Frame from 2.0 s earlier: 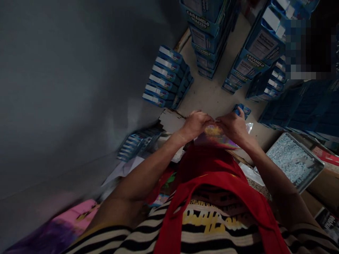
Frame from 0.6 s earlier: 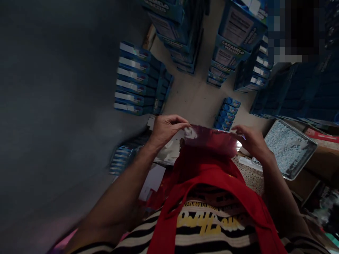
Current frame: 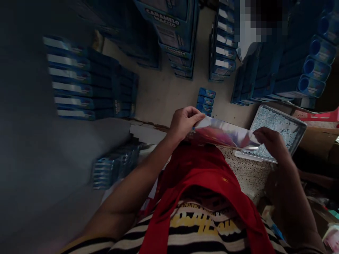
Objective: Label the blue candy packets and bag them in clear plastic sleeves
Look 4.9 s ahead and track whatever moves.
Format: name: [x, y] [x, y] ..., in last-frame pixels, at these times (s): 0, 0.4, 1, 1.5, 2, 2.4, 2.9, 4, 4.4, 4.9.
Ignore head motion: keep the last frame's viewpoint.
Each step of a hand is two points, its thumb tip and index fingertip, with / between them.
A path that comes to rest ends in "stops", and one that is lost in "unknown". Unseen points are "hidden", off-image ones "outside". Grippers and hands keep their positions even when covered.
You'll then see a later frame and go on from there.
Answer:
holographic sticker sheet: [225, 134] [246, 137] [237, 136] [237, 133] [225, 129] stops
silver label strip: hidden hidden hidden hidden [222, 109] [209, 105] [202, 92] stops
silver label strip: hidden hidden hidden hidden hidden [213, 121] hidden hidden [206, 103] [202, 101]
left hand: [205, 115]/[200, 118] [229, 117]/[227, 120] [224, 113]/[223, 116] [224, 113]/[223, 115] [204, 94]/[217, 105] [204, 97]/[205, 104] [197, 87]/[195, 91] [198, 89]/[192, 89] [195, 97]/[197, 101] [197, 98]/[193, 101]
right hand: [255, 133]/[255, 137] [267, 120]/[266, 121] [227, 119]/[224, 114] [227, 128]/[226, 130] [225, 110]/[227, 115] [213, 105]/[217, 111] [209, 92]/[209, 98] [212, 90]/[217, 95] [212, 86]/[218, 96] [207, 99]/[213, 102]

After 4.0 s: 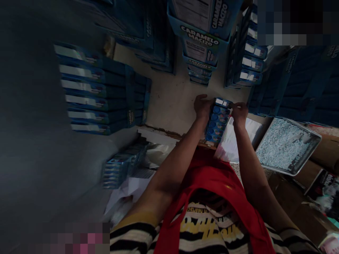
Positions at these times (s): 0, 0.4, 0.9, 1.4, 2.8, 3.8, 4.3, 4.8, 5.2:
silver label strip: hidden [225, 116] [220, 113] stops
left hand: [214, 98]/[208, 96] [216, 113]/[215, 113] [215, 110]/[210, 112] [213, 107]/[210, 109] [235, 129]/[242, 122] [236, 121]/[235, 124] [234, 123]/[235, 125] [239, 117]/[242, 118] [242, 122]/[239, 131]
right hand: [230, 100]/[234, 105] [235, 101]/[237, 109] [225, 111]/[231, 114] [224, 111]/[228, 111] [248, 123]/[246, 123] [239, 127]/[237, 118] [240, 131]/[236, 124] [245, 137]/[245, 140] [254, 140]/[252, 143]

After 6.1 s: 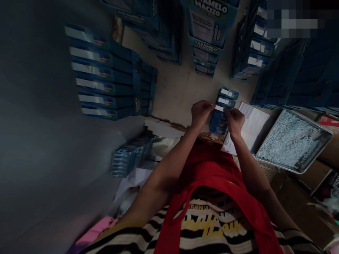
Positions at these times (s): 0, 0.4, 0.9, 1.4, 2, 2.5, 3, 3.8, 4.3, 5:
holographic sticker sheet: [246, 129] [246, 129] [246, 129] [246, 129] [246, 129] [246, 129] [246, 129] [241, 133] [242, 135] [238, 138]
silver label strip: hidden hidden hidden [227, 123] [217, 119] [217, 116] [217, 116] stops
left hand: [215, 106]/[212, 106] [216, 106]/[212, 106] [219, 106]/[216, 108] [213, 116]/[214, 119] [214, 117]/[211, 118] [214, 113]/[211, 113] [215, 114]/[211, 113] [247, 114]/[251, 107] [242, 114]/[242, 113] [241, 112]/[239, 114]
right hand: [226, 108]/[225, 111] [226, 108]/[226, 112] [228, 108]/[233, 110] [233, 110]/[237, 113] [224, 117]/[232, 117] [224, 116]/[230, 115] [224, 114]/[231, 115] [244, 135]/[251, 125] [244, 138]/[248, 128] [247, 122]/[244, 112]

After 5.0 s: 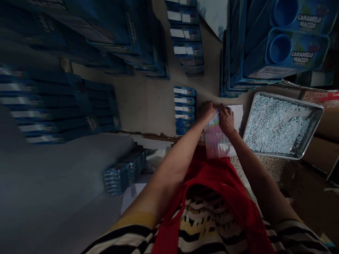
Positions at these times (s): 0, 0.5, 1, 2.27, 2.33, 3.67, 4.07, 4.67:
silver label strip: hidden hidden [228, 126] [182, 124] [182, 124] [189, 122] [182, 124] [182, 124]
silver label strip: hidden hidden hidden hidden hidden hidden [186, 137] [181, 142]
left hand: [215, 107]/[215, 108] [214, 107]/[214, 108] [217, 109]/[219, 109] [176, 122]/[176, 123] [176, 122]/[176, 123] [183, 119]/[182, 122] [167, 130]/[175, 132] [172, 141]/[172, 140]
right hand: [221, 115]/[218, 106] [221, 121]/[219, 114] [227, 133]/[229, 133] [187, 123]/[191, 124] [187, 122]/[191, 124] unknown

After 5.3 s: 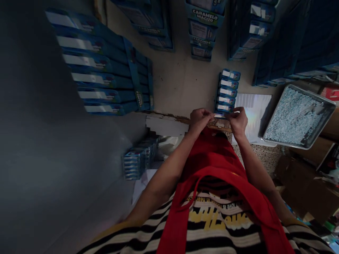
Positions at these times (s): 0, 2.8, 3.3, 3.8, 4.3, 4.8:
holographic sticker sheet: [252, 119] [247, 122] stops
silver label strip: hidden hidden hidden hidden [308, 113] [321, 107]
silver label strip: hidden hidden hidden hidden [310, 133] [332, 139]
left hand: [215, 114]/[212, 115] [247, 99]/[246, 100] unknown
right hand: [227, 114]/[233, 111] [281, 111]/[277, 107] [255, 109]/[251, 99] [259, 115]/[255, 117] [319, 118]/[309, 121] outside/[327, 114]

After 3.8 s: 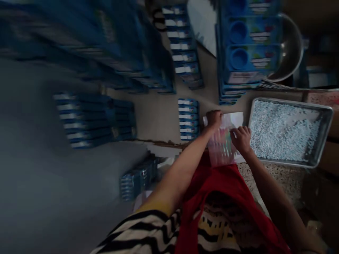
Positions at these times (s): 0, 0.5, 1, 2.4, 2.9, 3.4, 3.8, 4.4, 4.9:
silver label strip: hidden [237, 131] [239, 125] outside outside outside outside stops
silver label strip: hidden [245, 155] [260, 165] outside outside outside hidden hidden outside
left hand: [221, 115]/[223, 116] [209, 111]/[226, 119] [227, 117]/[227, 119] outside outside unknown
right hand: [230, 132]/[230, 134] [244, 137]/[246, 140] [248, 130]/[250, 132] outside outside unknown

